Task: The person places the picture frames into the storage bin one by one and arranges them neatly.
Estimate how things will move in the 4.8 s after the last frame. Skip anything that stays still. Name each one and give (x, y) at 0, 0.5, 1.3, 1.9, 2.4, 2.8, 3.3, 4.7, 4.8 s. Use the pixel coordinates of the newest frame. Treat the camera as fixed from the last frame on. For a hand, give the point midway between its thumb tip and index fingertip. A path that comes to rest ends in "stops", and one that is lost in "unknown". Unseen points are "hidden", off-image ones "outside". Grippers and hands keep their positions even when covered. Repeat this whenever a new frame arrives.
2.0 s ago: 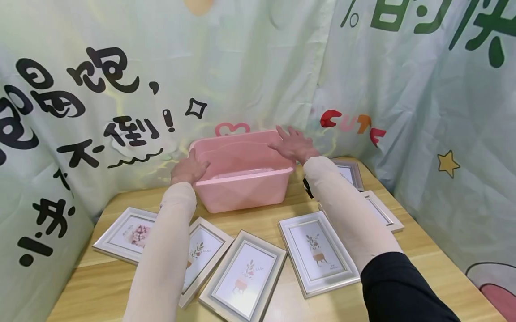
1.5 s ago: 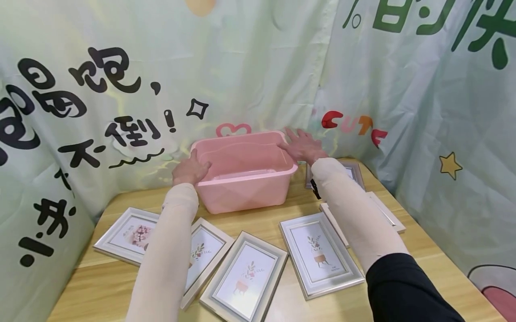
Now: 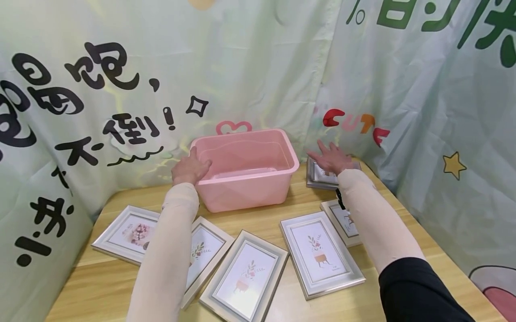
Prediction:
right hand: (319, 147) (332, 154) (345, 166) (346, 168) (350, 172) (355, 174) (357, 175) (359, 171) (360, 171)

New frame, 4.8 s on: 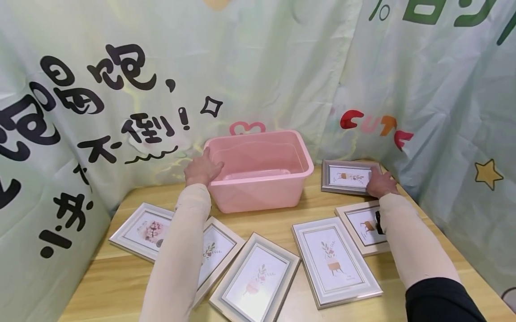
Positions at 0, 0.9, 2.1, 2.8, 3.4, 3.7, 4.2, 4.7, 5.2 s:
gray picture frame: (351, 177) (350, 176) (348, 171) (345, 169) (343, 168) (341, 168) (338, 167) (335, 166) (331, 165)
right hand: (379, 176) (371, 175) (367, 167) (366, 161) (362, 158) (359, 156) (354, 155) (350, 152) (345, 150)

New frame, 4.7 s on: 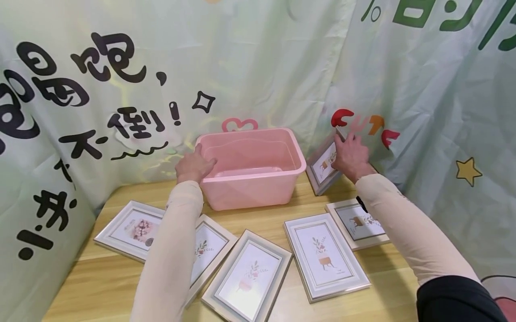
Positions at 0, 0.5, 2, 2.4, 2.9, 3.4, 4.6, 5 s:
gray picture frame: (326, 164) (323, 162) (319, 161) (319, 160) (318, 158) (320, 153) (321, 131) (322, 126)
right hand: (341, 150) (336, 148) (330, 139) (329, 138) (330, 135) (336, 129) (342, 108) (345, 101)

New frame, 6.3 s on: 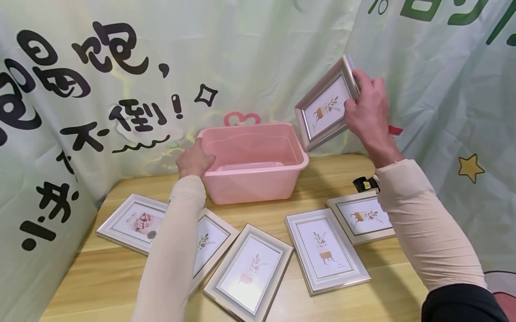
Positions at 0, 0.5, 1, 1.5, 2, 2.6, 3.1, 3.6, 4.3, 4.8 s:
gray picture frame: (327, 105) (322, 103) (311, 111) (306, 121) (303, 125) (293, 134) (289, 143) stops
right hand: (358, 81) (354, 81) (339, 89) (329, 99) (325, 105) (312, 116) (304, 126) (299, 131) (296, 135) (296, 136)

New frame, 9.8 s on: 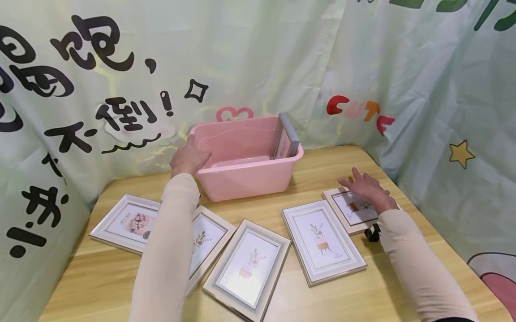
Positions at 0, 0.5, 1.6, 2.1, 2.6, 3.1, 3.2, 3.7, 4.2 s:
right hand: (353, 175) (368, 185) (376, 191) (382, 188) (385, 186) (387, 183) (388, 181) (380, 179) (379, 180)

